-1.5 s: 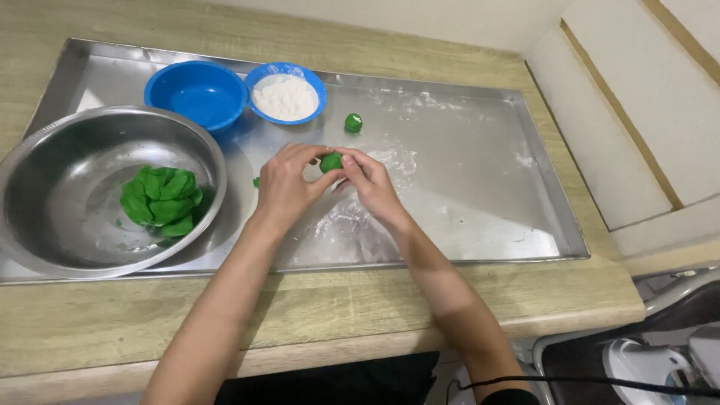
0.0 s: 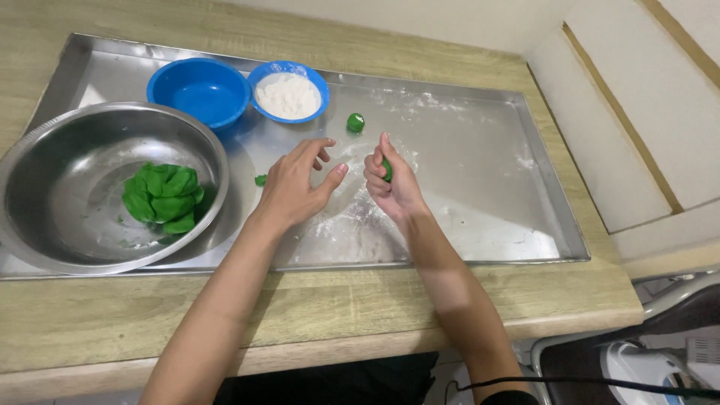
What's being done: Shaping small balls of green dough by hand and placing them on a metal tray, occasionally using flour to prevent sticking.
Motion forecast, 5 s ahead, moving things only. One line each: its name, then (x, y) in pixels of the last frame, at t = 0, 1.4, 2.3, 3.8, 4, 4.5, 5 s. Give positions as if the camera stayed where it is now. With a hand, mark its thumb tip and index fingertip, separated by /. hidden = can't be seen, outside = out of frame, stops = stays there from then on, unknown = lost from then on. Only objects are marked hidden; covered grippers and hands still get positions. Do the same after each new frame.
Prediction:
green dough ball: (386, 170) (379, 168) (380, 169) (332, 158) stops
left hand: (347, 168)/(333, 146) (349, 166)/(337, 150) (348, 171)/(339, 156) (338, 174)/(336, 142) (337, 170)/(337, 140) (329, 155)/(338, 145) (327, 155)/(337, 143)
right hand: (385, 134)/(375, 161) (376, 137)/(368, 155) (370, 139)/(372, 167) (355, 152)/(344, 149) (343, 163)/(337, 150) (333, 172)/(336, 149) (331, 172)/(335, 147)

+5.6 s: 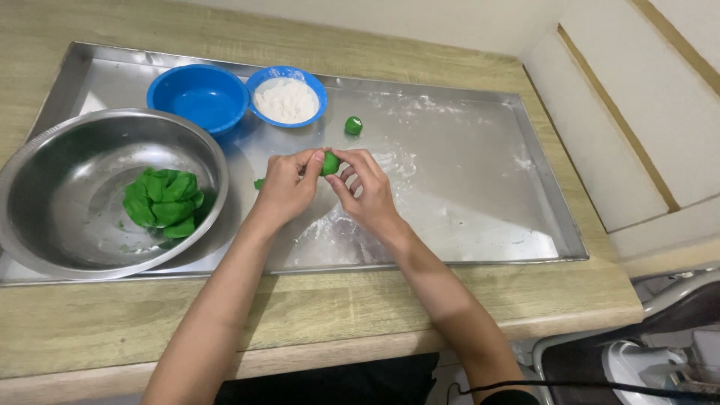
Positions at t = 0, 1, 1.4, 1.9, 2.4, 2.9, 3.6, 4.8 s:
green dough ball: (330, 163) (338, 162) (336, 162) (339, 168) (343, 163) (345, 168) (353, 169) (374, 169)
left hand: (317, 157)/(331, 151) (329, 165)/(336, 150) (335, 167)/(338, 149) (333, 169)/(332, 165) (340, 170)/(335, 155) (342, 170)/(339, 165) (333, 160)/(332, 165) (330, 165)/(331, 172)
right hand: (329, 174)/(332, 152) (334, 171)/(339, 143) (330, 176)/(334, 140) (330, 177)/(332, 148) (336, 169)/(345, 146) (340, 169)/(345, 153) (339, 169)/(338, 150) (375, 142)/(362, 145)

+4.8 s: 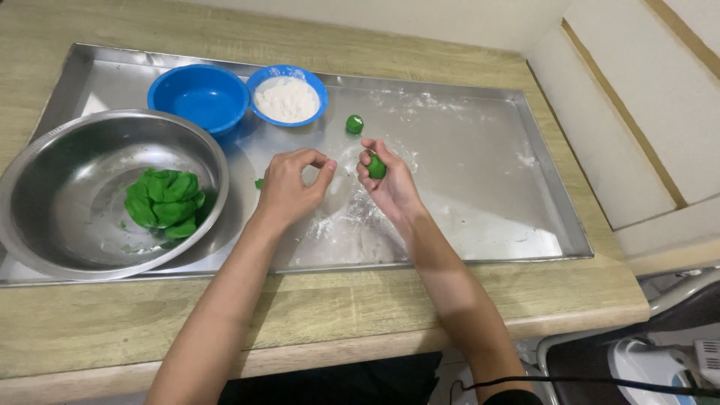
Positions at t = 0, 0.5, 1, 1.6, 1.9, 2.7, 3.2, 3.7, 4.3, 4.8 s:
green dough ball: (376, 166) (376, 172) (374, 170) (389, 170) (390, 173) (380, 172) (379, 171) (376, 167) (398, 152) (394, 153)
left hand: (331, 162)/(333, 169) (336, 165)/(335, 173) (336, 167)/(335, 175) (335, 166)/(333, 176) (336, 167)/(334, 177) (337, 169)/(335, 178) (337, 170)/(335, 180) (337, 171)/(334, 182) (384, 122)/(388, 118) (381, 152)/(381, 135)
right hand: (377, 139)/(363, 142) (371, 138)/(364, 154) (372, 145)/(366, 144) (393, 131)/(382, 160) (387, 142)/(389, 171) (377, 141)/(367, 149) (380, 135)/(368, 162) (379, 137)/(363, 155) (397, 126)/(390, 141) (396, 136)/(381, 141)

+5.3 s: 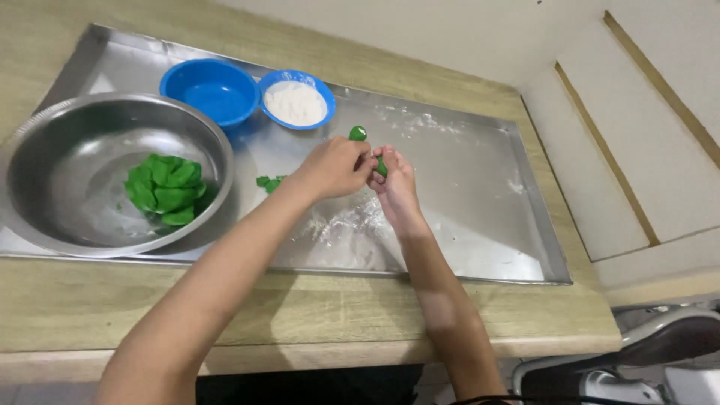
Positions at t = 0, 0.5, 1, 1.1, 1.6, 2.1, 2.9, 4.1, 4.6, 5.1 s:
green dough ball: (381, 168) (367, 146) (362, 167) (351, 173) (321, 165) hidden hidden hidden hidden (325, 168)
left hand: (370, 162)/(361, 172) (354, 152)/(343, 139) (357, 189)/(355, 151) (361, 188)/(365, 161) (342, 150)/(327, 177) (316, 132)/(330, 166) (314, 130)/(336, 169) (325, 166)/(336, 151) (335, 146)/(335, 186) (341, 171)/(336, 155)
right hand: (387, 148)/(374, 152) (370, 116)/(357, 144) (359, 151)/(355, 147) (355, 160)/(353, 148) (356, 165)/(350, 167) (346, 176)/(344, 175) (348, 175)/(345, 175) (345, 177)/(344, 177) (345, 179)/(343, 176) (349, 174)/(348, 174)

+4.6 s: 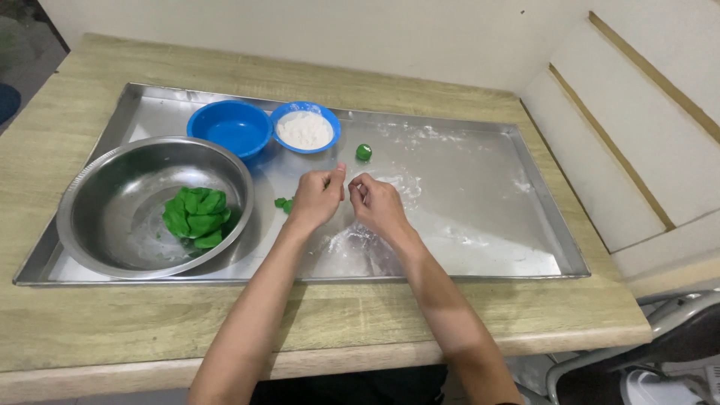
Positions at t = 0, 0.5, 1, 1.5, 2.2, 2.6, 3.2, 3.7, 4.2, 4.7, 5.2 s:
left hand: (341, 164)/(345, 200) (349, 185)/(344, 172) (355, 173)/(340, 196) (351, 172)/(347, 179) (307, 147)/(342, 181) (308, 146)/(341, 191) (345, 162)/(346, 186) (337, 175)/(345, 173) (354, 163)/(360, 168) (349, 172)/(353, 179) (357, 169)/(362, 181)
right hand: (353, 192)/(351, 190) (357, 188)/(356, 188) (358, 190)/(356, 188) (364, 183)/(360, 184) (366, 181)/(362, 183) (365, 182)/(362, 184) (366, 182)/(362, 184) (359, 182)/(362, 168) (345, 193)/(347, 170) stops

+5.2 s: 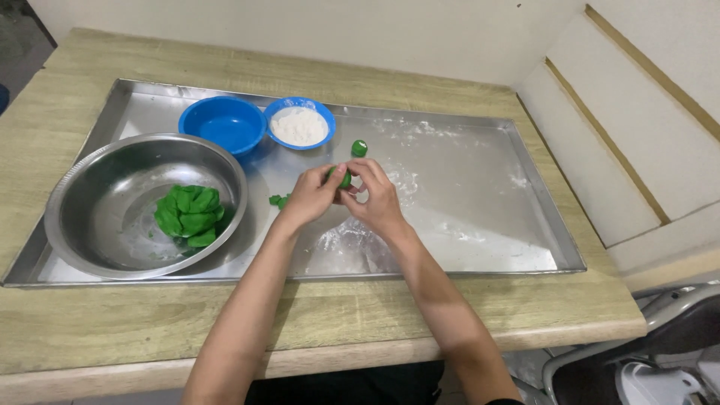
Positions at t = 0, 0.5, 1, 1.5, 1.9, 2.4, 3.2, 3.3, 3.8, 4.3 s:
green dough ball: (342, 179) (343, 174) (340, 176) (342, 179) (339, 174) (346, 172) (347, 171) (349, 170) (350, 169) (361, 177)
left hand: (352, 165)/(358, 177) (350, 171)/(356, 174) (355, 178)/(354, 175) (345, 161)/(358, 185) (352, 172)/(352, 167) (339, 161)/(347, 161) (339, 163)/(352, 172) (340, 162)/(356, 161) (341, 172)/(347, 157) (348, 180)/(350, 174)
right hand: (340, 188)/(343, 170) (345, 187)/(349, 168) (343, 189)/(343, 167) (335, 190)/(341, 167) (343, 187)/(344, 165) (343, 183)/(346, 161) (340, 180)/(350, 156) (344, 178)/(351, 156) (346, 180)/(347, 157) (354, 184)/(349, 166)

